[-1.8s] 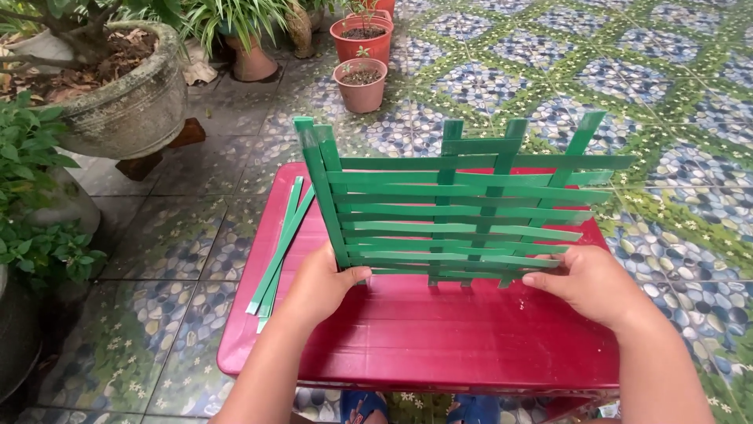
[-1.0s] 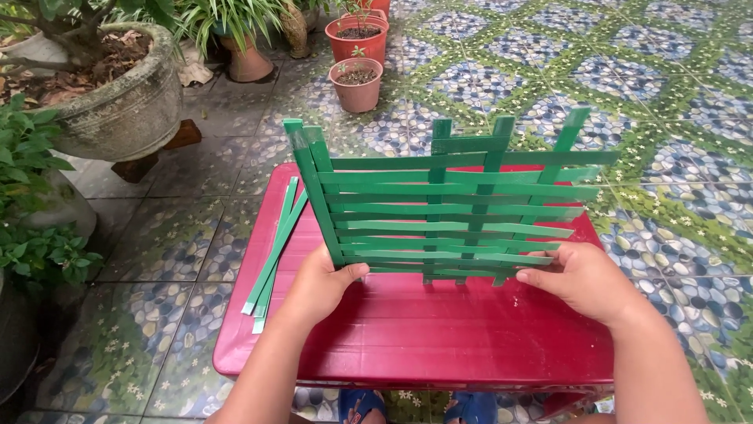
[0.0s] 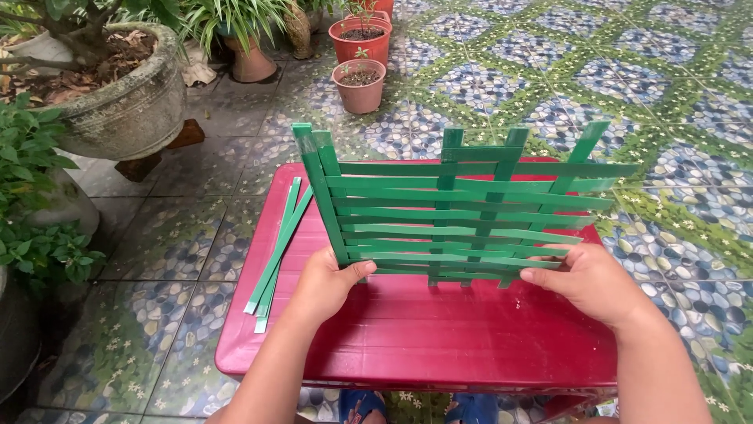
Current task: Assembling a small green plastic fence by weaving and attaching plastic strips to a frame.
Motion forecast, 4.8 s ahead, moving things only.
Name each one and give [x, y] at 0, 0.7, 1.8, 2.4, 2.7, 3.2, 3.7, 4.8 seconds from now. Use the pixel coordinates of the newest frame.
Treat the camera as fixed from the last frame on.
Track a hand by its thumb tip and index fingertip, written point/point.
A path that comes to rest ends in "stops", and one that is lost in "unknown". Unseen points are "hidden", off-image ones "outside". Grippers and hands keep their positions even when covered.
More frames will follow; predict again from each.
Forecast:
left hand: [372, 264]/[372, 262] [372, 259]/[370, 237] [368, 254]/[370, 234] [367, 251]/[365, 229] [368, 252]/[370, 234] [366, 245]/[364, 221] [366, 249]/[364, 223] [363, 234]/[357, 208]
right hand: [524, 273]/[518, 274] [525, 270]/[517, 271] [535, 261]/[534, 254] [541, 255]/[538, 240] [540, 257]/[535, 241] [546, 249]/[541, 236] [546, 255]/[543, 228] [562, 239]/[559, 221]

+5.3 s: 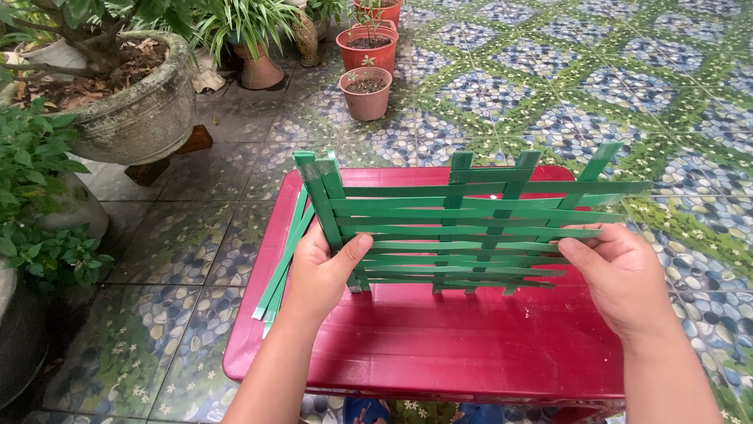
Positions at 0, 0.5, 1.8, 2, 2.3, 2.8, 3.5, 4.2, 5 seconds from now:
left hand: [366, 237]/[362, 210] [368, 234]/[366, 214] [362, 224]/[355, 211] [365, 221]/[351, 217] [362, 222]/[346, 231] [362, 217]/[350, 207] [353, 208]/[346, 204] [349, 202]/[346, 204] [368, 236]/[368, 205]
right hand: [567, 245]/[566, 230] [578, 236]/[572, 214] [582, 230]/[583, 210] [589, 225]/[588, 205] [587, 223]/[583, 208] [594, 222]/[601, 192] [612, 206]/[617, 186] [601, 205]/[603, 192] [560, 226]/[553, 213]

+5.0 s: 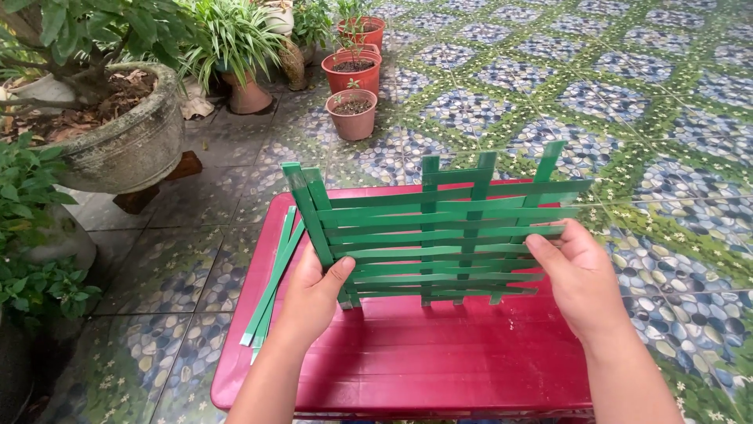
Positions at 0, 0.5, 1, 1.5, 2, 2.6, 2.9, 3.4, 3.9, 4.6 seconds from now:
woven green plastic fence panel: [432, 237] [431, 237] [419, 224] [434, 182] [428, 223] [416, 237] [417, 239] [417, 236] [416, 235] [417, 244]
left hand: [349, 257]/[350, 227] [349, 258]/[347, 229] [341, 255]/[333, 226] [372, 268]/[385, 242] [304, 280]/[313, 280] [319, 254]/[320, 256] [319, 255]/[321, 262] [322, 265]/[321, 270] [322, 268]/[321, 276] [323, 260]/[313, 238]
right hand: [533, 239]/[526, 227] [539, 239]/[531, 230] [608, 243]/[593, 218] [483, 263]/[483, 237] [499, 264]/[499, 247] [508, 257]/[508, 260] [511, 260]/[517, 275] [497, 271]/[503, 284] [498, 269]/[504, 285] [502, 264]/[501, 244]

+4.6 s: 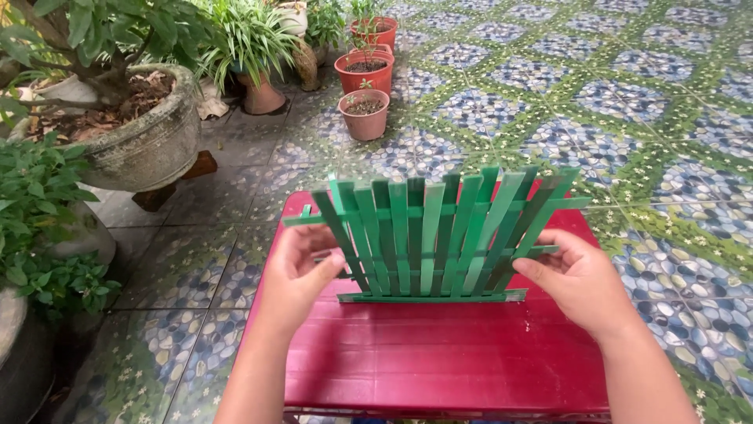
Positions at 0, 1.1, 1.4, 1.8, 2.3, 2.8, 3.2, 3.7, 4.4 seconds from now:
woven green plastic fence panel: [433, 243] [429, 240] [429, 236] [429, 236] [430, 237] [437, 239] [446, 251] [488, 254] [488, 251]
left hand: [340, 257]/[330, 236] [308, 212]/[319, 215] [317, 224]/[328, 230] [319, 226]/[329, 233] [331, 235]/[331, 231] [347, 240]/[343, 243] [344, 233]/[352, 232] [312, 250]/[308, 248] [329, 275]/[325, 276]
right hand: [519, 264]/[518, 244] [573, 204]/[566, 200] [556, 219]/[548, 218] [551, 222]/[542, 224] [537, 236]/[536, 216] [524, 251]/[531, 246] [528, 252]/[536, 244] [570, 255]/[579, 245] [568, 252]/[578, 247]

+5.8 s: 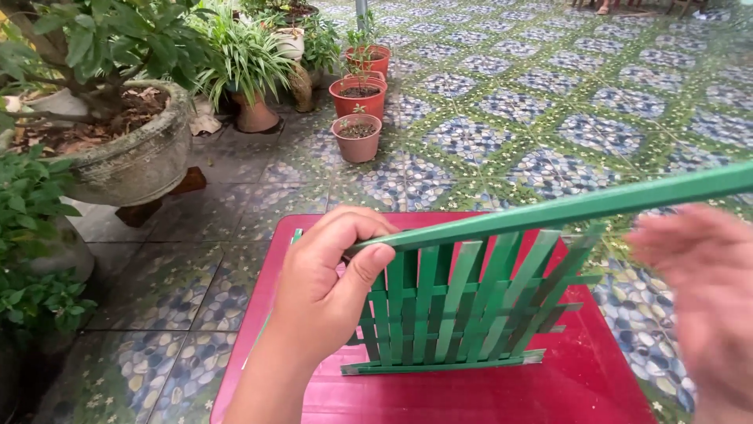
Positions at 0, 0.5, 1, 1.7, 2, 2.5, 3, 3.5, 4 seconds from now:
woven green plastic fence panel: [453, 304] [439, 304] [448, 317] [435, 311] [436, 311] [437, 310] [434, 312] stops
long folded green plastic strip: [565, 211] [545, 224] [560, 213] [525, 223] [516, 227] [516, 210] [504, 208] [500, 210] [498, 213]
left hand: [387, 245]/[390, 248] [381, 255]/[385, 257] [412, 284]/[396, 254] [405, 271]/[393, 284] [391, 275]/[370, 287] [376, 263]/[373, 275] [367, 255]/[306, 287] stops

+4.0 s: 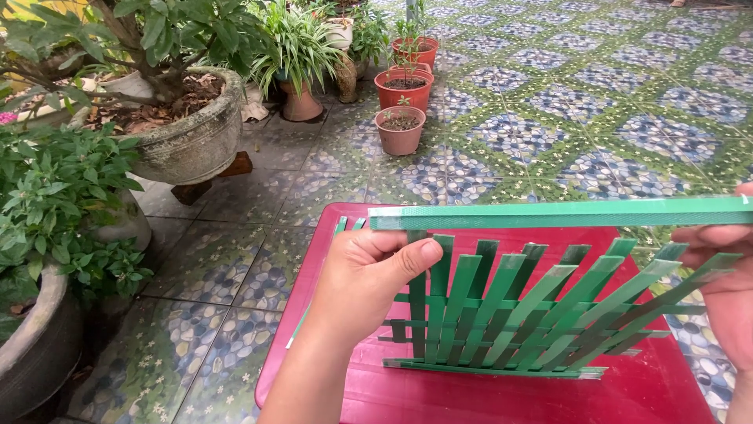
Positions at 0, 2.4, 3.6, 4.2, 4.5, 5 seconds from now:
woven green plastic fence panel: [508, 313] [513, 312] [540, 326] [569, 328] [563, 323] [570, 325]
long folded green plastic strip: [565, 214] [565, 225] [613, 224] [640, 179] [632, 161] [600, 132]
left hand: [437, 245]/[373, 274] [447, 254]/[418, 278] [451, 266]/[407, 253] [450, 252]/[408, 244] [453, 252]/[406, 243] [435, 238]/[409, 252]

